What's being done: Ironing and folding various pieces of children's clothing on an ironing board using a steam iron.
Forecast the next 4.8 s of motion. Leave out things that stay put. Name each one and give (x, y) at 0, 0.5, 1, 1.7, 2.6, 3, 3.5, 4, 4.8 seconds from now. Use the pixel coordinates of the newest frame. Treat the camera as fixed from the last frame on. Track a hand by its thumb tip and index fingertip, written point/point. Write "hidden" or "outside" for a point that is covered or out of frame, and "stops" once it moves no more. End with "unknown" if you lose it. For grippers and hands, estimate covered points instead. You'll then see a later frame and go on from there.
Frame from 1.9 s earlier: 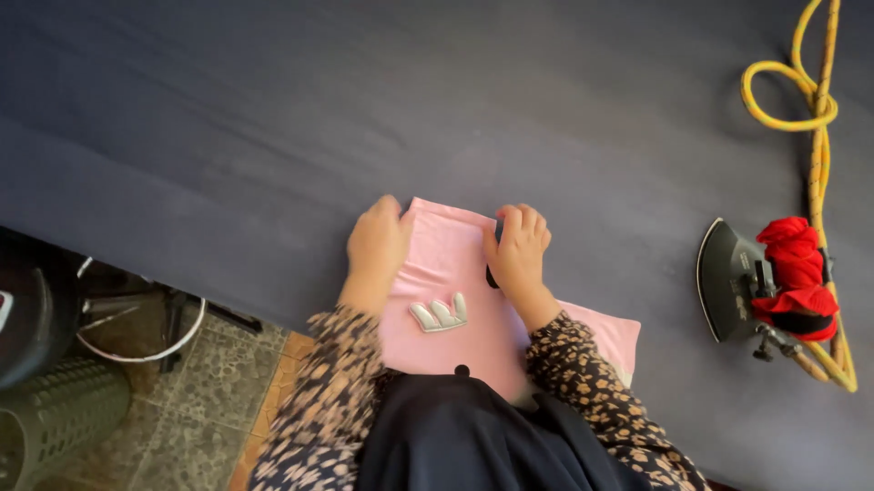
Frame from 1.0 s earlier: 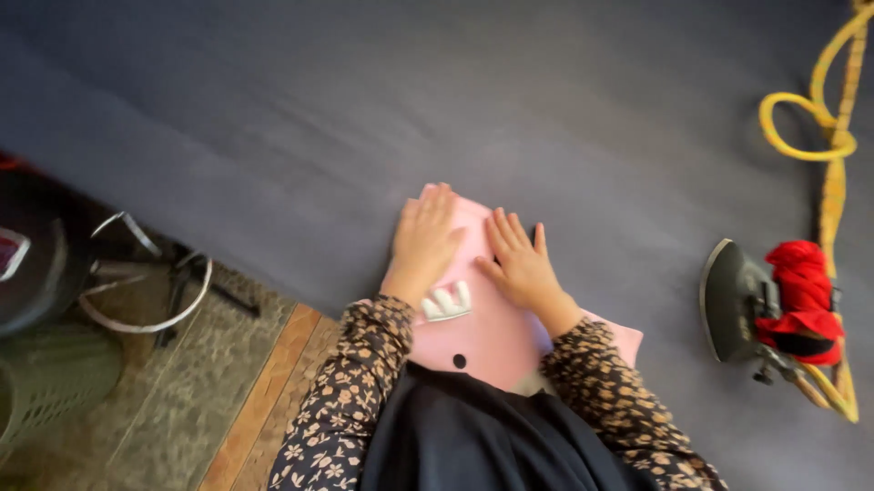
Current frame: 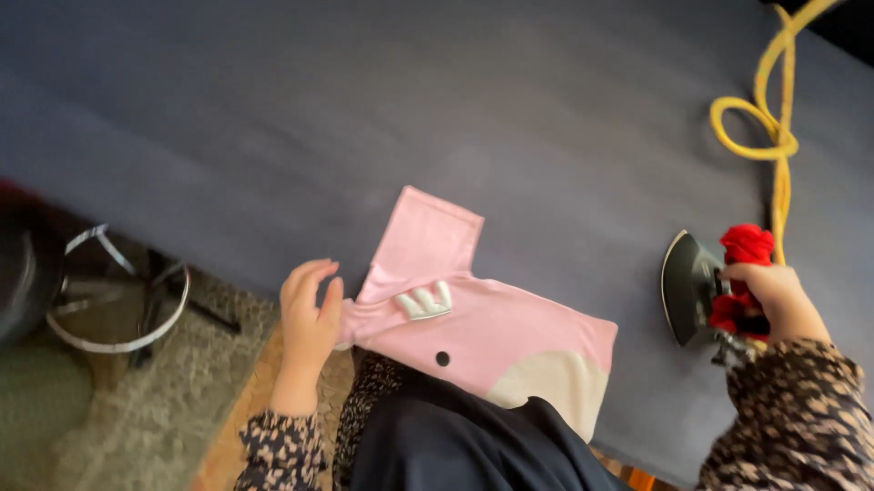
pink child's T-shirt: (478, 341) (467, 338) (466, 331) (458, 331) (473, 367) (463, 358) (505, 352) outside (503, 243)
steam iron with red cloth-wrapped handle: (713, 289) (454, 239) (400, 239) (419, 214) (749, 333) (738, 339) (745, 335) stops
left hand: (336, 281)/(337, 269) (348, 347)/(336, 343) (356, 363)/(341, 349) (314, 368)/(318, 355) (361, 314)/(367, 305) (361, 301)/(344, 291) (326, 224)/(340, 212) unknown
right hand: (717, 272)/(733, 275) (455, 236)/(477, 220) (403, 242)/(426, 224) (424, 206)/(440, 194) (763, 327)/(774, 328) (743, 323)/(812, 309) (712, 365)/(709, 365) outside (582, 413)/(586, 396)

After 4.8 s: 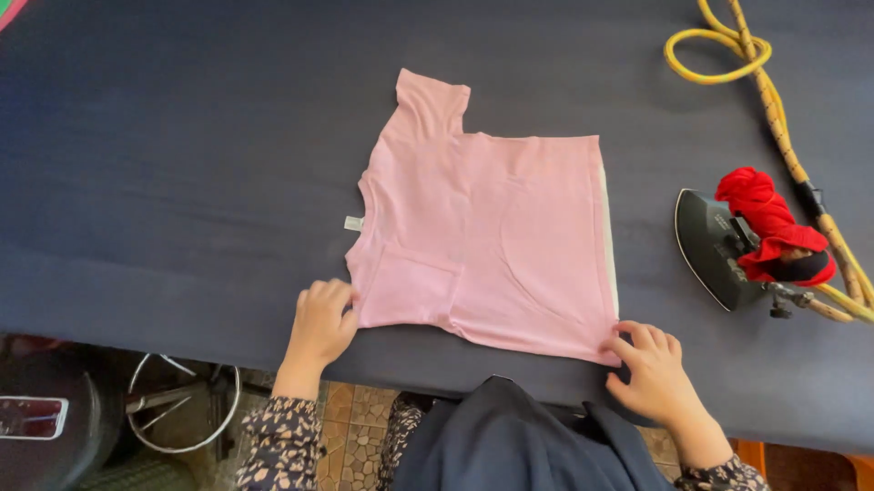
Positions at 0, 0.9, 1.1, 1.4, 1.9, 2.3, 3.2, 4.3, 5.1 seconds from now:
pink child's T-shirt: (478, 239) (478, 244) (470, 237) (477, 239) (479, 251) (490, 274) (490, 274) (490, 274) (504, 270)
steam iron with red cloth-wrapped handle: (744, 245) (744, 245) (744, 245) (744, 245) (744, 245) (744, 245) (744, 245) (769, 264) (580, 261)
left hand: (354, 306)/(355, 301) (394, 357)/(388, 350) (371, 418)/(372, 410) (378, 400)/(377, 394) (448, 359)/(445, 358) (472, 270)/(467, 248) (394, 174)/(385, 148) (346, 383)/(297, 374) (412, 395)/(404, 403)
right hand: (610, 374)/(608, 356) (555, 372)/(559, 325) (565, 372)/(569, 343) (594, 366)/(589, 357) (602, 391)/(596, 385) (559, 281)/(557, 253) (568, 198)/(593, 168) (778, 249)/(780, 254) (579, 252)/(600, 241)

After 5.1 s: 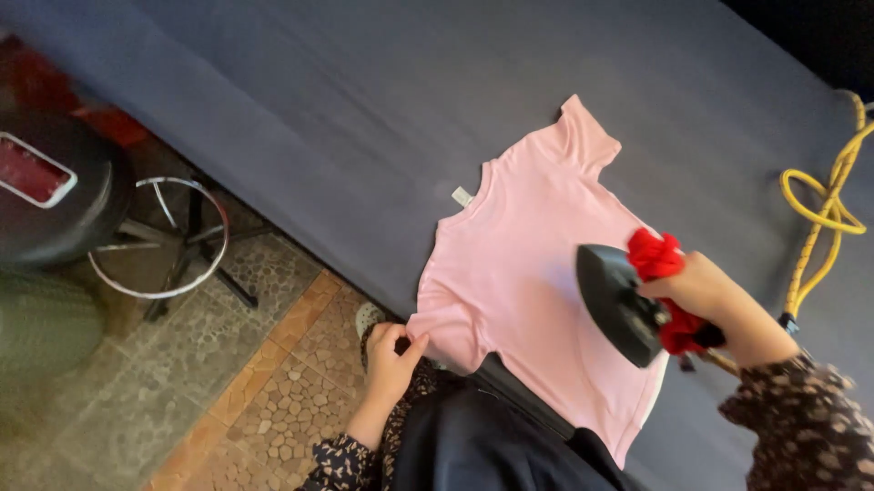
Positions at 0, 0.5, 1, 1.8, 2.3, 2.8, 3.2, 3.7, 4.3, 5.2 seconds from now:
pink child's T-shirt: (544, 280) (557, 272) (548, 264) (548, 279) (546, 274) (546, 279) (553, 283) (553, 283) (536, 278) (493, 267)
steam iron with red cloth-wrapped handle: (635, 300) (486, 284) (559, 319) (616, 377) (611, 327) (615, 401) (768, 427) (793, 420) (794, 431) (817, 423)
left hand: (423, 337)/(410, 341) (389, 372)/(387, 361) (350, 328)/(346, 318) (348, 327)/(344, 317) (342, 352)/(335, 341) (350, 319)/(339, 306) (317, 267)/(304, 256) (357, 276)/(352, 267) (435, 264)/(416, 264) (674, 364)/(683, 354)
right hand: (644, 290)/(667, 291) (493, 282)/(512, 271) (567, 324)/(581, 317) (635, 385)/(659, 379) (623, 330)/(639, 330) (629, 413)/(652, 418) (771, 414)/(782, 428) (802, 408)/(813, 420) (604, 428)/(609, 449) outside

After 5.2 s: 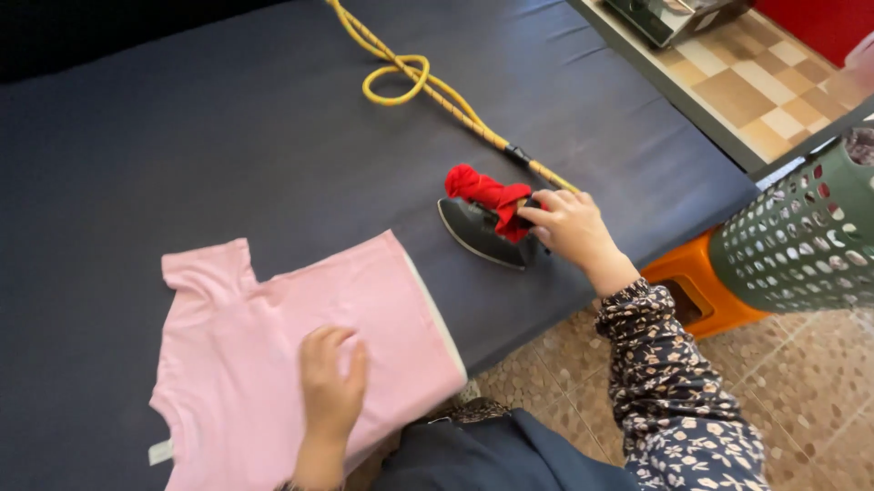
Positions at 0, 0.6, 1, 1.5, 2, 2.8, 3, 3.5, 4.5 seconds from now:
pink child's T-shirt: (294, 375) (294, 375) (294, 375) (294, 375) (329, 372) (339, 372) (341, 370) (338, 371) (333, 370)
steam iron with red cloth-wrapped handle: (492, 218) (492, 215) (493, 214) (490, 217) (489, 213) (380, 300) (357, 313) (402, 243) (470, 202)
left hand: (359, 343)/(351, 333) (540, 198)/(542, 182) (543, 180)/(541, 176) (355, 300)/(353, 293) outside outside outside outside outside
right hand: (542, 224)/(526, 214) (550, 194)/(555, 198) (559, 205)/(548, 175) (477, 207)/(496, 188) (472, 205)/(488, 197) (333, 314)/(353, 292) (307, 331)/(323, 302) (351, 253)/(370, 236) (425, 205)/(441, 194)

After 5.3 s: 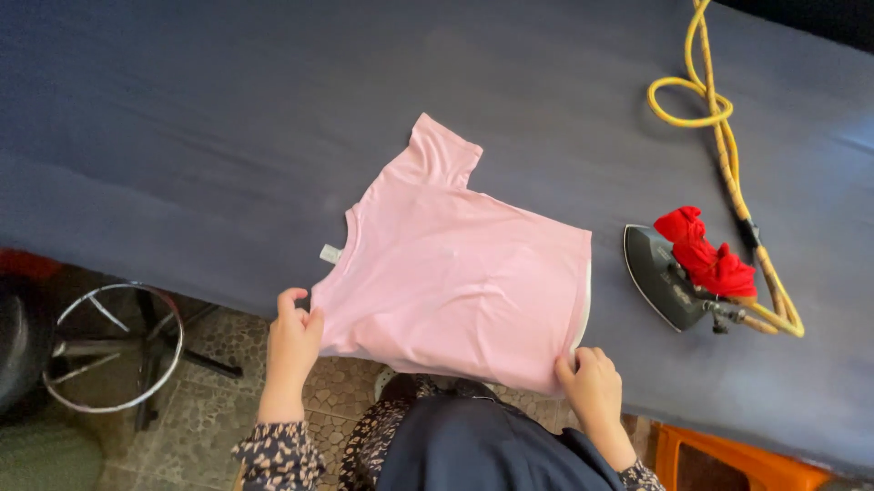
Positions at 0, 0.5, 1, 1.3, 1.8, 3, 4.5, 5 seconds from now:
pink child's T-shirt: (451, 289) (436, 333) (440, 309) (441, 298) (445, 298) (437, 300) (437, 300) (442, 318)
steam iron with red cloth-wrapped handle: (683, 270) (683, 270) (683, 270) (683, 270) (683, 270) (680, 259) (657, 250) (680, 251)
left hand: (314, 314)/(308, 300) (321, 336)/(314, 343) (363, 221)/(344, 223) (401, 208)/(380, 209) (397, 193)/(380, 187) (340, 221)/(325, 206) (253, 311)/(251, 310) (345, 278)/(331, 279)
right hand: (564, 360)/(581, 375) (555, 389)/(575, 370) (439, 240)/(444, 218) (441, 237)/(447, 209) (437, 241)/(450, 209) (667, 235)/(682, 238) (647, 219)/(670, 215) (684, 229)/(732, 183)

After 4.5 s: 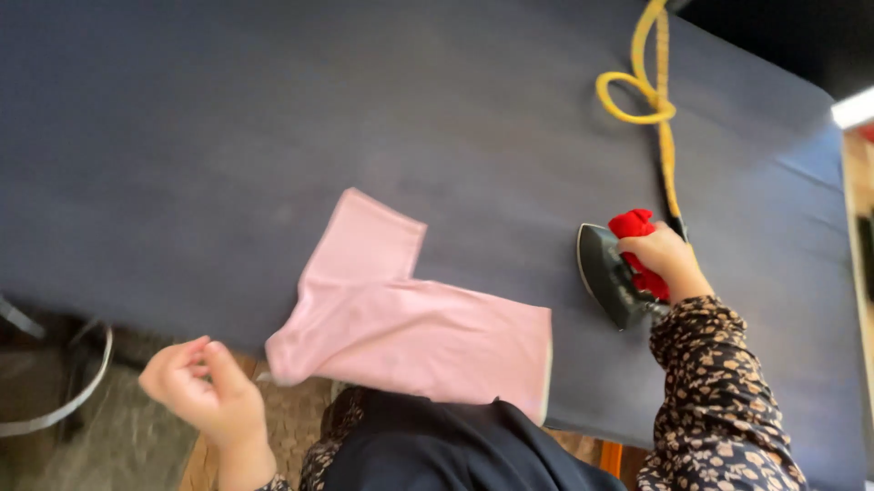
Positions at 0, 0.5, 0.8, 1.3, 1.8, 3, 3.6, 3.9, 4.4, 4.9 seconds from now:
pink child's T-shirt: (410, 341) (413, 337) (472, 401) outside outside outside outside outside outside outside
steam iron with red cloth-wrapped handle: (624, 270) (646, 272) (653, 271) (653, 271) hidden hidden hidden hidden hidden hidden
left hand: (206, 348)/(204, 346) (310, 290)/(294, 290) unknown
right hand: (620, 247)/(641, 242) (654, 257)/(701, 216) (607, 376)/(629, 360) outside outside outside outside outside outside outside

